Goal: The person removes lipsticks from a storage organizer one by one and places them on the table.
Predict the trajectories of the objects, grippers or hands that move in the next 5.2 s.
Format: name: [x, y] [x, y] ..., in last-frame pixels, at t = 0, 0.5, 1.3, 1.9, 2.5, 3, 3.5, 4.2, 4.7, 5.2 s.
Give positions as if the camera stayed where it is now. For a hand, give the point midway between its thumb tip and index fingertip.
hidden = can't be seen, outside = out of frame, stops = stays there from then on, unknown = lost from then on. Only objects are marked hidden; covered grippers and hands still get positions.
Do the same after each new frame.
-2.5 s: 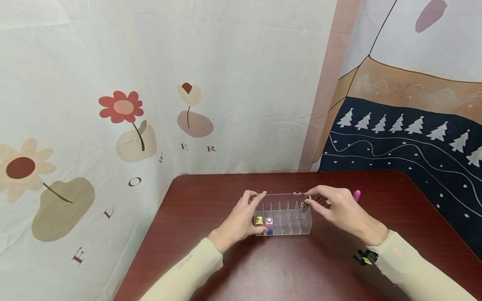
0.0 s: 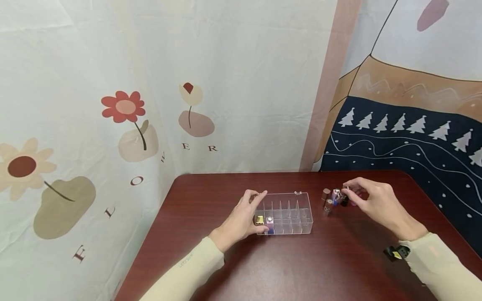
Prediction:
brown metallic lipstick: [340, 196] [342, 199] [339, 204] stops
right hand: [338, 191] [338, 194] [335, 199] [334, 202] [333, 203] [332, 203] [333, 202] [337, 194] [327, 194] [308, 200]

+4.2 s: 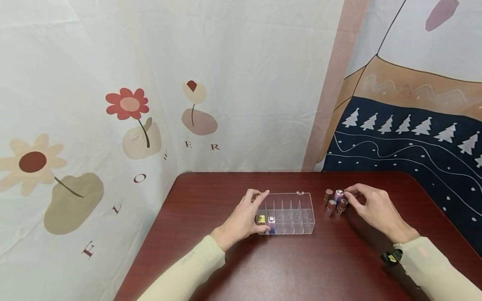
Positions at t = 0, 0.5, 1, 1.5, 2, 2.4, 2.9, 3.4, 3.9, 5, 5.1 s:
right hand: [340, 195] [330, 194] [310, 200] [291, 207] [272, 216] [266, 219] [263, 222] [264, 222] [263, 220] [268, 213] [269, 212]

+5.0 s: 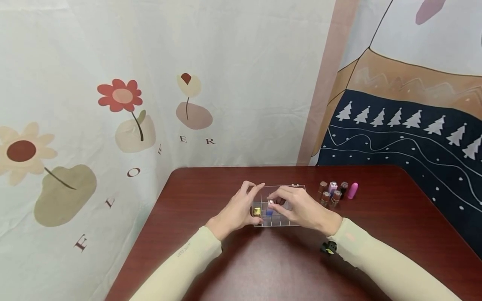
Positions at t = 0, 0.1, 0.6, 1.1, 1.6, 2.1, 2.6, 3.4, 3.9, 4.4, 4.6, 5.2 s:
pink and blue gradient lipstick: [270, 209] [270, 208] [279, 204] [295, 197] [310, 191] [324, 188] [335, 186] [348, 183] [349, 186] [348, 193] [348, 194] [347, 198]
right hand: [263, 205] [264, 204] [273, 203] [288, 195] [305, 188] [320, 183] [332, 181] [346, 178] [347, 181] [344, 187] [344, 189] [343, 193]

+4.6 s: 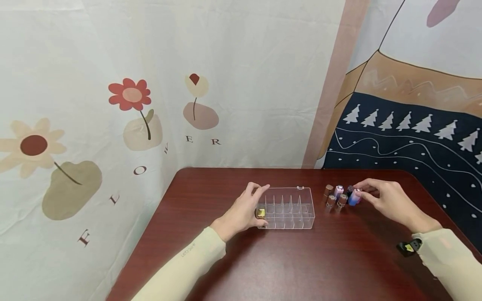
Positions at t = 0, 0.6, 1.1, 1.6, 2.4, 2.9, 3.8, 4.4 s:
right hand: [350, 193] [349, 197] [348, 198] [348, 198] [328, 191] [300, 197] [267, 211] [255, 214]

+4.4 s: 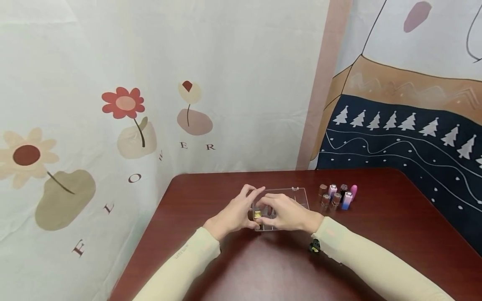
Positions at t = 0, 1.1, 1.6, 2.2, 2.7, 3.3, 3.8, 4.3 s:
black and gold square lipstick: [258, 217] [258, 217] [258, 216] [258, 214] [260, 209] [268, 204] [277, 200] [288, 194]
right hand: [251, 216] [250, 219] [250, 218] [250, 214] [252, 209] [260, 201] [269, 197] [281, 192]

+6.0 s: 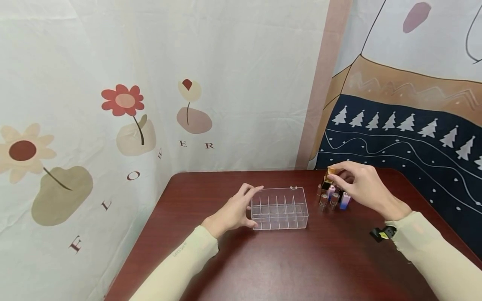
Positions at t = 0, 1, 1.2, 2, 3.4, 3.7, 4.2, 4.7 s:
black and gold square lipstick: [328, 179] [352, 175] [357, 174] [360, 184] [357, 198] stops
right hand: [324, 176] [351, 171] [355, 171] [356, 182] [351, 196] stops

